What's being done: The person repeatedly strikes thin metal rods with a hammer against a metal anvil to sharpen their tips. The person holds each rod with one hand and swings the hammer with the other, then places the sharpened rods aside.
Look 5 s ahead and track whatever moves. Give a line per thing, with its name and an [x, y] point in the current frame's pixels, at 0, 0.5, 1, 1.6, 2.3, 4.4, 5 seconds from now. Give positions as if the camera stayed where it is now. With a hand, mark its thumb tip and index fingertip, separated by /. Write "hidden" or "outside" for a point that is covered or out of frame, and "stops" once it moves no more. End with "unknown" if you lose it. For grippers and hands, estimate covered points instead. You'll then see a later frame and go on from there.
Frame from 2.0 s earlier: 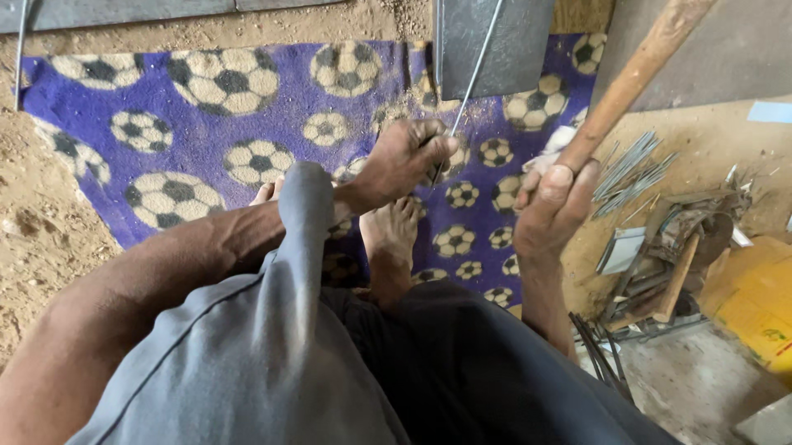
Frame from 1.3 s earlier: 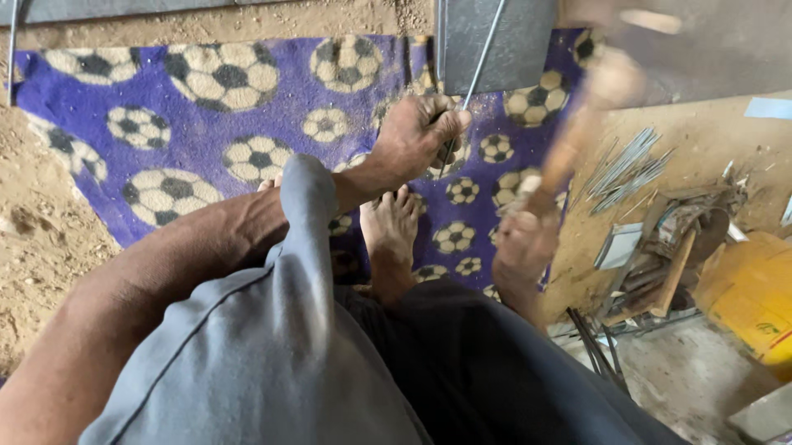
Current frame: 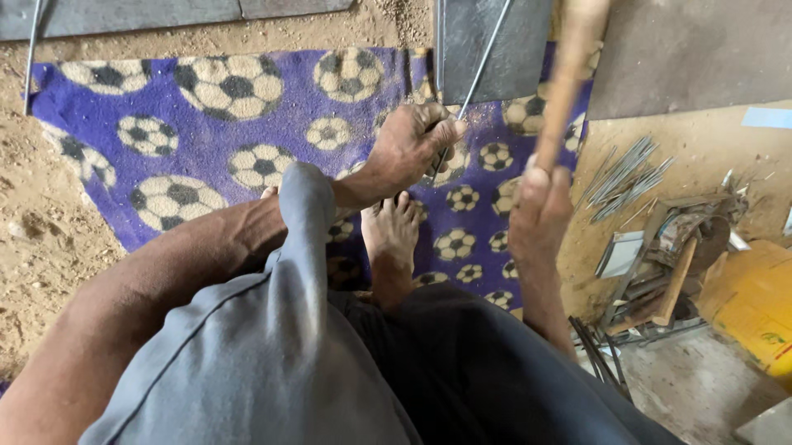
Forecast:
wooden-handled hammer: [566, 84] [600, 141] [723, 164] [542, 60] [519, 138] [556, 61] [576, 93]
thin metal rod: [478, 77] [472, 70] [227, 162] [397, 99] [474, 71] [493, 24] [488, 26]
left hand: [460, 125]/[450, 147] [448, 115]/[446, 133] [215, 135]/[270, 117] [293, 45]/[289, 50] [458, 124]/[450, 144] outside outside
right hand: [542, 178]/[533, 179] [539, 227]/[521, 223] outside/[764, 154] [489, 138]/[495, 155] [505, 225]/[491, 231] [550, 162]/[539, 160] [551, 170]/[526, 190]

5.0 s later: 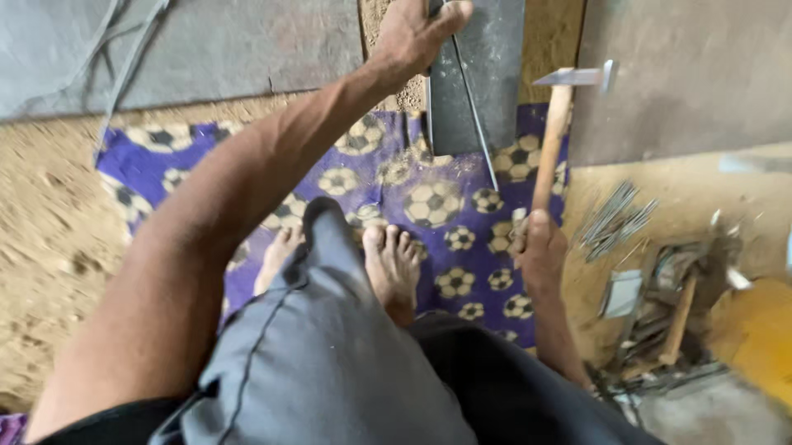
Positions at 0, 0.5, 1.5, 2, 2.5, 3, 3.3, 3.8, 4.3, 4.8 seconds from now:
wooden-handled hammer: [552, 148] [510, 175] stops
thin metal rod: [470, 99] [453, 106] [533, 187] [530, 188] [529, 188] hidden hidden hidden hidden hidden
thin metal rod: [98, 37] [98, 37] [98, 37] [98, 37] [98, 37] [98, 37] [98, 37] [98, 37] outside hidden
left hand: outside [455, 48]/[438, 71] [523, 179]/[489, 186] [391, 171]/[372, 154] [499, 202]/[468, 200] [436, 202]/[430, 188] [412, 194]/[408, 172] outside outside/[106, 4] outside
right hand: [536, 213]/[516, 231] [509, 189]/[517, 172] [557, 206]/[567, 185] [502, 216]/[508, 185] [576, 194]/[571, 176] [595, 196]/[585, 193] [622, 200]/[632, 196] [484, 199]/[504, 187] [483, 204]/[500, 195] [484, 208]/[500, 199]

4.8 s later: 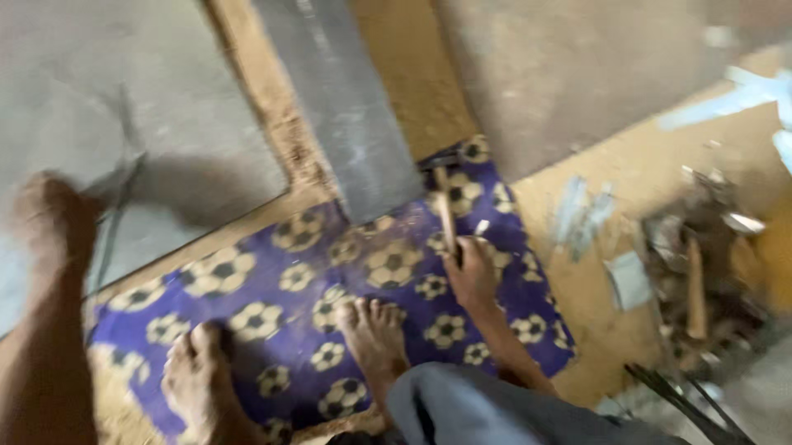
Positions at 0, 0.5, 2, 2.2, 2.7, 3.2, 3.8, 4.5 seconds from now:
wooden-handled hammer: [447, 220] [452, 216] [537, 169] [446, 110] [407, 159] [398, 152] [470, 185] [493, 221]
left hand: [99, 175]/[98, 183] [209, 189]/[201, 191] [382, 245]/[385, 255] [381, 245]/[382, 245] [390, 255]/[396, 258] [394, 230]/[404, 239] [400, 225]/[409, 237] [401, 220]/[408, 236]
right hand: [447, 256]/[458, 243] [452, 256]/[462, 243] [607, 150]/[576, 104] [419, 181]/[420, 180] [446, 220]/[441, 223] [439, 190]/[437, 199] [469, 238]/[461, 232] [476, 277]/[474, 282]

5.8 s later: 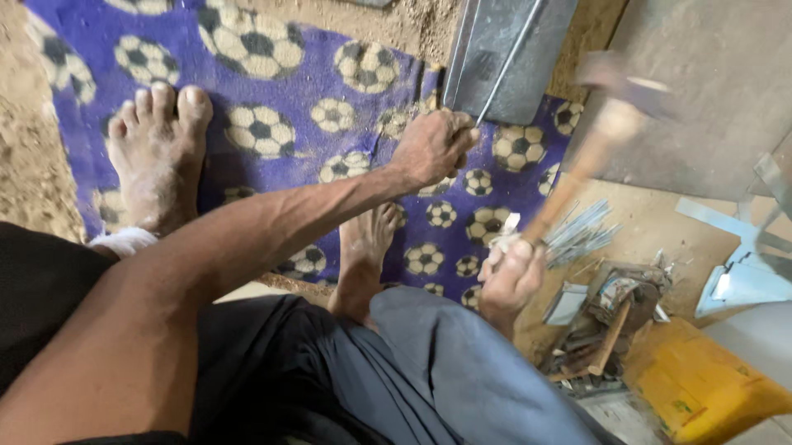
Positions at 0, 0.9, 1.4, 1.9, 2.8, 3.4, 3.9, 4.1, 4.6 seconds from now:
wooden-handled hammer: [582, 167] [627, 157] [576, 93] [680, 140] [666, 119] [586, 45] [646, 62] [587, 44] [633, 48]
left hand: [476, 131]/[472, 142] [469, 138]/[462, 158] [466, 141]/[460, 158] [463, 142]/[457, 162] [467, 137]/[462, 153] [464, 137]/[462, 151] [462, 139]/[459, 156] stops
right hand: [519, 246]/[506, 245] [538, 214]/[527, 209] [542, 190]/[529, 184] [565, 191]/[551, 184] [560, 196]/[547, 187] [560, 146]/[545, 147] [577, 139]/[556, 139] [559, 134]/[541, 139] [570, 135]/[547, 143]

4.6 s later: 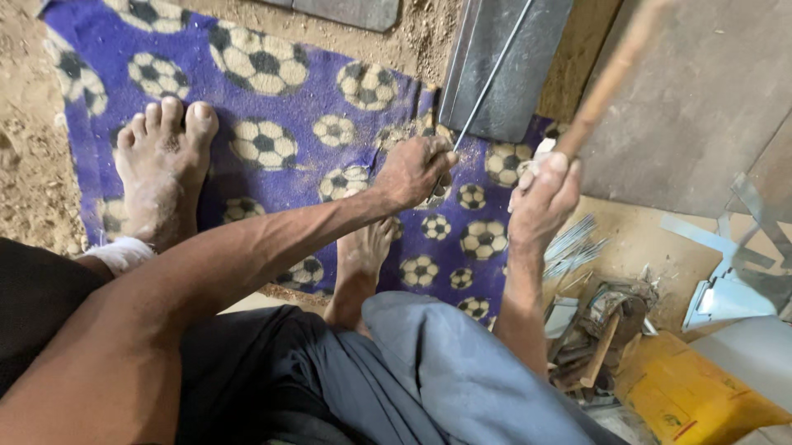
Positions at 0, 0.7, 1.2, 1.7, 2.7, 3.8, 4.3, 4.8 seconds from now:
wooden-handled hammer: [611, 77] [582, 127] [583, 79] [599, 70] [561, 114] [612, 127] [616, 106] [566, 83]
thin metal rod: [490, 79] [516, 81] [501, 203] [494, 76] [494, 89] [494, 87] [486, 93] [479, 92]
left hand: [452, 154]/[448, 172] [454, 141]/[449, 149] [517, 83]/[546, 50] [467, 151]/[461, 170] [465, 146]/[463, 161] [460, 149]/[457, 164] [454, 148]/[449, 163] [451, 144]/[449, 156]
right hand: [556, 154]/[535, 161] [514, 201]/[518, 203] [523, 145]/[543, 135] [526, 125]/[540, 122] [523, 204]/[503, 205] [544, 199]/[526, 196] [549, 173]/[533, 163] [536, 159]/[520, 161]

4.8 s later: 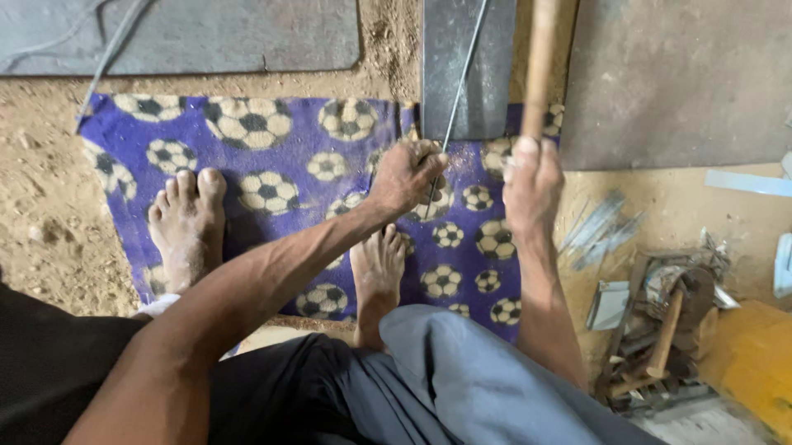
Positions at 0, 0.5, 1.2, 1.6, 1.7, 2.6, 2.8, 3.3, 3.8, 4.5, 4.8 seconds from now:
wooden-handled hammer: [540, 72] [541, 102] [508, 147] [501, 177] [511, 185] [514, 148] [502, 146] [542, 218] [506, 170] [535, 172] [535, 172]
thin metal rod: [457, 101] [454, 115] [457, 112] [464, 88] [499, 75] [472, 103] [473, 104] [472, 103] [458, 87] [434, 156] [424, 186]
left hand: [441, 156]/[443, 167] [443, 157]/[443, 168] [446, 157]/[443, 167] [448, 154]/[444, 158] [443, 132]/[448, 132] [466, 5]/[460, 1] [471, 10]/[463, 20] [467, 11]/[455, 22] [442, 17]/outside [398, 151]/[416, 155] [376, 175]/[379, 173]
right hand: [528, 151]/[516, 156] [517, 179]/[509, 181] [502, 225]/[493, 232] [493, 244]/[482, 248] [500, 252]/[487, 250] [513, 219]/[503, 225] [507, 213]/[499, 222] [548, 232]/[535, 227] [498, 207]/[501, 216] [454, 200]/[456, 193] [448, 206]/[450, 194]

